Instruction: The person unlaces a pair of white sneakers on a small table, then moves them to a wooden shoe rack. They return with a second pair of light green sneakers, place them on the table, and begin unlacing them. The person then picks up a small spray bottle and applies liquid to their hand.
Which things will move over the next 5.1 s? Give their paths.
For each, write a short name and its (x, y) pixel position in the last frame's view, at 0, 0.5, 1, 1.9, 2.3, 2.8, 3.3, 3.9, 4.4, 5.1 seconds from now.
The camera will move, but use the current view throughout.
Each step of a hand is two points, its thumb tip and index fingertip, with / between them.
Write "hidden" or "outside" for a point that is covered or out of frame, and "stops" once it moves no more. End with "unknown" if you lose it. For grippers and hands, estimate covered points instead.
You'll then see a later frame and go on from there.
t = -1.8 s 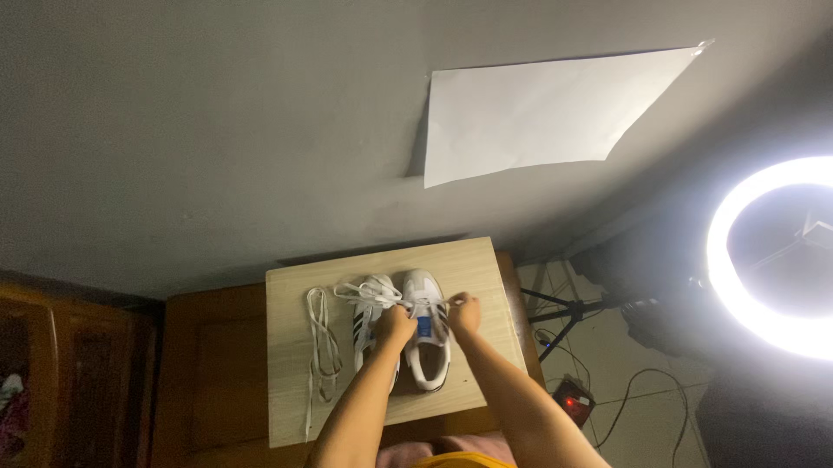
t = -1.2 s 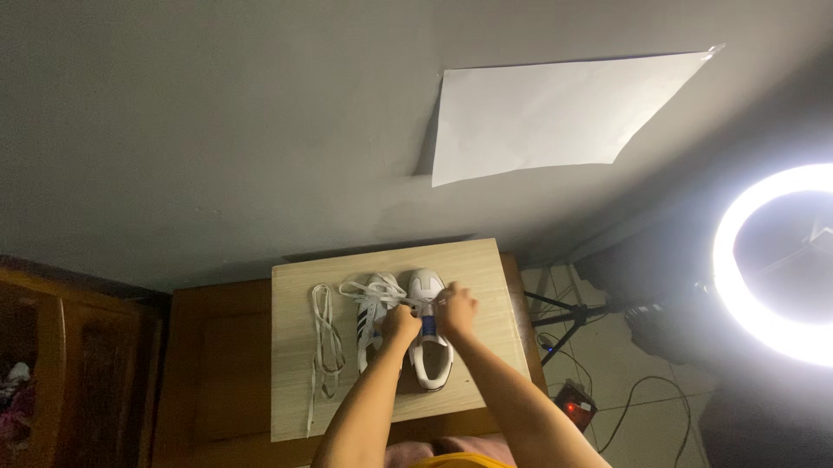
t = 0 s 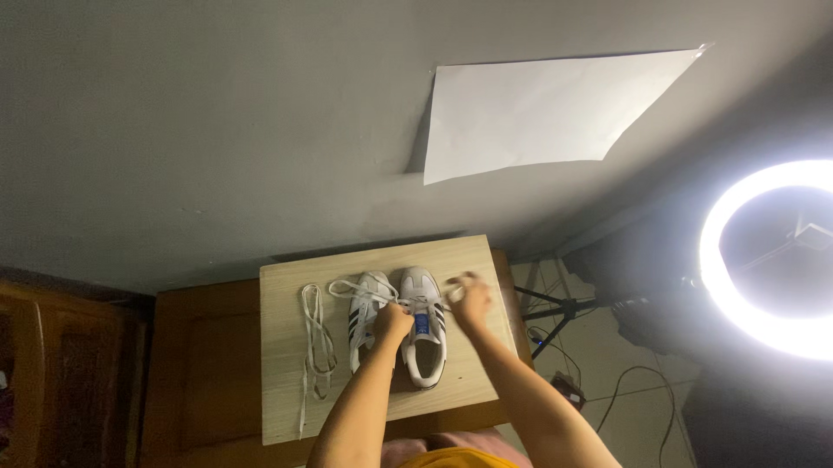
white shoelace: (420, 300) (423, 301) (428, 304) (436, 303) (415, 303) (433, 300) (401, 293) (383, 288) (402, 293) (368, 292)
left hand: (408, 319)/(407, 316) (403, 319)/(404, 317) (419, 310)/(413, 304) (425, 303)/(426, 299) (393, 292)/(395, 294) (424, 299)/(425, 300) (366, 278)/(367, 270) (414, 296)/(418, 293) (385, 288)/(380, 273) (404, 298)/(409, 294)
right hand: (445, 293)/(448, 283) (476, 294)/(482, 295) (431, 309)/(446, 306) (435, 316)/(439, 318) stops

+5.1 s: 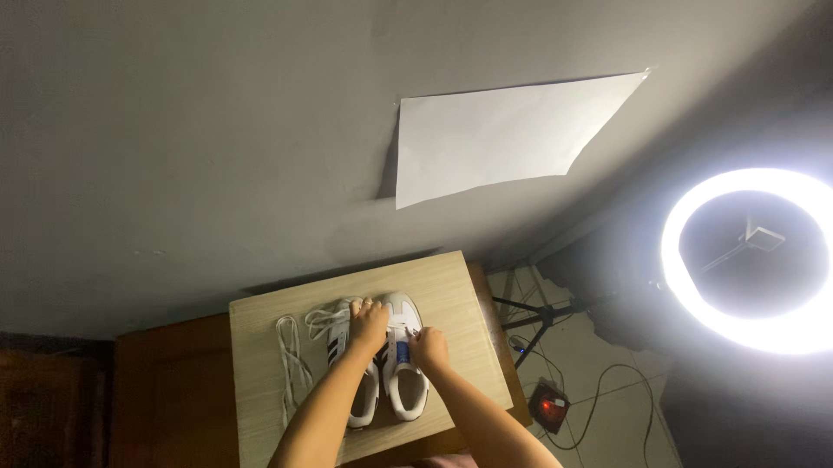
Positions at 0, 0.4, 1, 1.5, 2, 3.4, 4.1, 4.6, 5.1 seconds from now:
white shoelace: (338, 315) (341, 311) (341, 316) (339, 314) (339, 312) (352, 313) (377, 308) (348, 304) (367, 308)
left hand: (377, 319)/(383, 314) (379, 324)/(385, 310) (398, 320)/(401, 324) (398, 323)/(399, 327) (395, 324)/(393, 323) (392, 333)/(384, 336) (391, 329)/(386, 331) (387, 330)/(381, 328) (384, 333)/(379, 330)
right hand: (413, 333)/(418, 338) (410, 331)/(413, 326) (408, 333)/(417, 320) (410, 333)/(409, 329) (403, 326)/(406, 328) (425, 314)/(430, 312) (455, 310)/(459, 312) (397, 323)/(400, 317) (407, 326)/(409, 311)

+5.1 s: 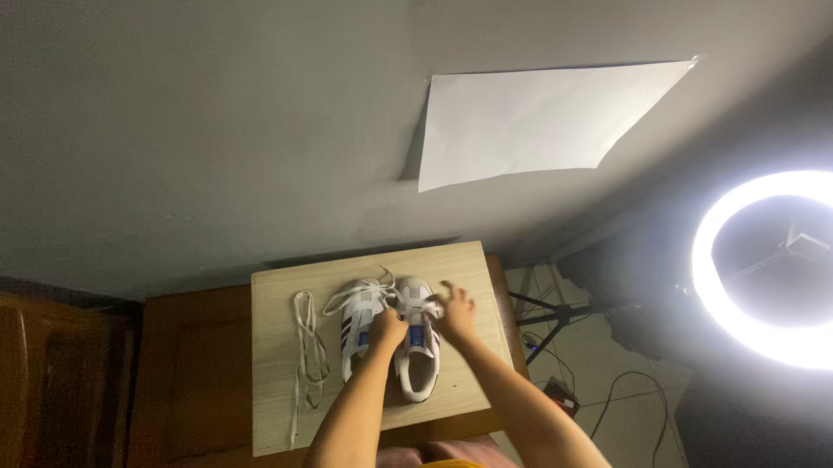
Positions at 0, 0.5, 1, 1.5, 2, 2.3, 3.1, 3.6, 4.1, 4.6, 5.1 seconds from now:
white shoelace: (391, 295) (429, 308) (408, 305) (410, 306) (418, 313) (419, 314) (424, 312) (408, 309) (417, 307) (414, 303) (398, 293)
left hand: (404, 321)/(400, 319) (406, 318)/(401, 319) (405, 319)/(401, 320) (406, 323)/(396, 312) (406, 307)/(407, 313) (406, 309)/(409, 315) (421, 312)/(416, 308) (405, 308)/(399, 311) (419, 310)/(406, 306) (416, 305)/(411, 299) (370, 269)/(371, 273)
right hand: (428, 316)/(431, 301) (491, 311)/(493, 312) (418, 314)/(420, 313) (442, 308)/(447, 305) (423, 322)/(427, 324) (424, 321)/(427, 323) (418, 323)/(428, 331) (423, 320)/(430, 326) stops

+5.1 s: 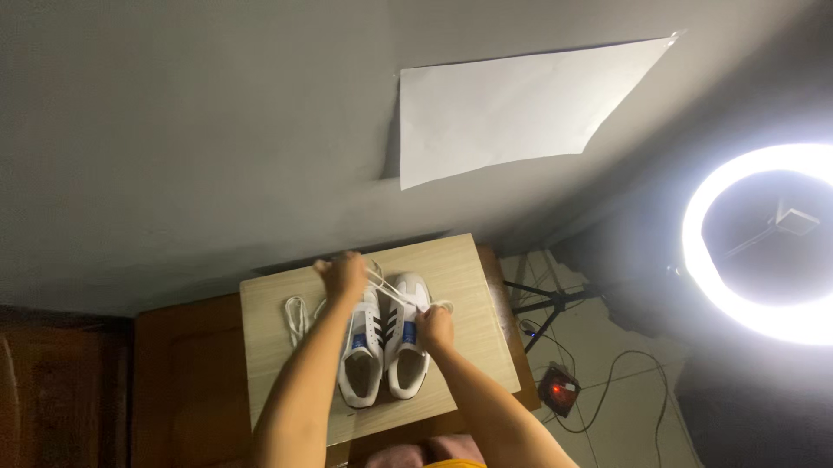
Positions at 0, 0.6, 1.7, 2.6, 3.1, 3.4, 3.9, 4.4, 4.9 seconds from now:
white shoelace: (388, 289) (384, 287) (383, 298) (359, 295) (359, 295) (355, 300) (339, 294) stops
left hand: (358, 265)/(360, 269) (414, 300)/(416, 300) (376, 277)/(377, 279) (402, 301)/(404, 303) (322, 280)/(324, 280) (343, 297)/(344, 286) (395, 301)/(398, 300) (401, 304)/(403, 305) (403, 304)/(401, 303)
right hand: (419, 314)/(425, 320) (422, 320)/(428, 319) (417, 324)/(421, 326) (416, 322)/(421, 327) (410, 321)/(418, 326) (406, 324)/(412, 300) (410, 324)/(413, 307) (408, 320)/(417, 302) (403, 316)/(413, 298)

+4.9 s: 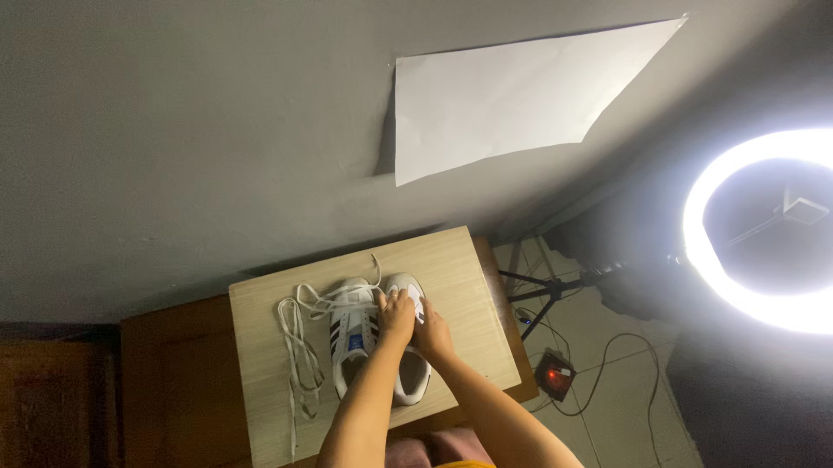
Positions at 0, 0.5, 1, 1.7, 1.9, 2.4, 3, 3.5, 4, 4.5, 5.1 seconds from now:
left hand: (411, 305)/(409, 304) (410, 306)/(408, 306) (405, 304)/(407, 308) (405, 306)/(406, 309) (406, 307)/(407, 310) (408, 311)/(408, 313) (406, 312)/(409, 313) (406, 313)/(410, 315) (410, 315)/(414, 314) (411, 318)/(415, 313) (411, 324)/(413, 320)
right hand: (412, 319)/(422, 299) (418, 316)/(418, 305) (418, 320)/(429, 298) (420, 319)/(416, 303) (421, 323)/(422, 300) (422, 322)/(423, 299) (419, 311)/(419, 310) (424, 312)/(425, 311) (427, 314)/(428, 301) (425, 310)/(425, 307) (413, 319)/(431, 322)

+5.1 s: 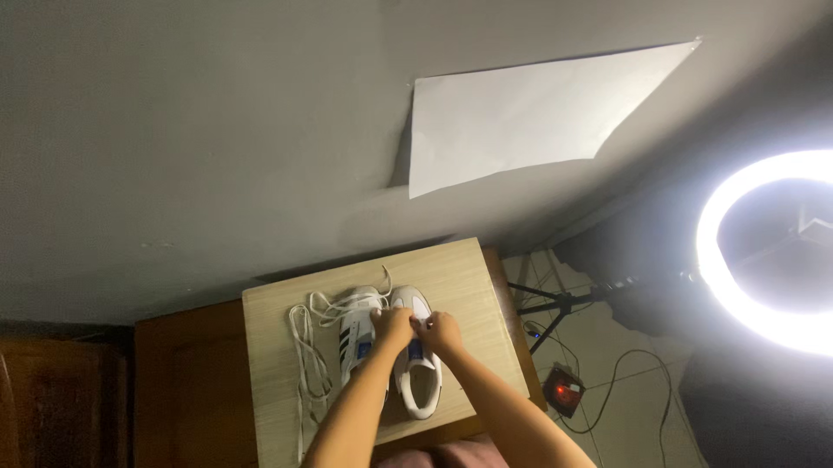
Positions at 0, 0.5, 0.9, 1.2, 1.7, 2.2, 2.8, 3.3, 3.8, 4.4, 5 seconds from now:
white shoelace: (350, 304) (347, 302) (352, 300) (348, 301) (353, 303) (357, 301) (407, 290) (453, 261) (420, 286) (453, 286) (441, 299)
left hand: (411, 328)/(413, 325) (384, 324)/(385, 326) (384, 321)/(384, 323) (400, 320)/(396, 320) (401, 339)/(404, 338) (393, 332)/(383, 328) (398, 345)/(389, 340) (404, 346)/(391, 343) (402, 340)/(399, 345) (400, 342)/(397, 343) (402, 337)/(396, 334)
right hand: (413, 323)/(431, 327) (418, 320)/(424, 320) (424, 319)/(423, 319) (415, 323)/(422, 322) (420, 318)/(420, 318) (407, 321)/(411, 313) (455, 269)/(455, 273) (455, 268)/(460, 252) (411, 317)/(414, 316) (498, 251)/(494, 253) (407, 322)/(411, 324)

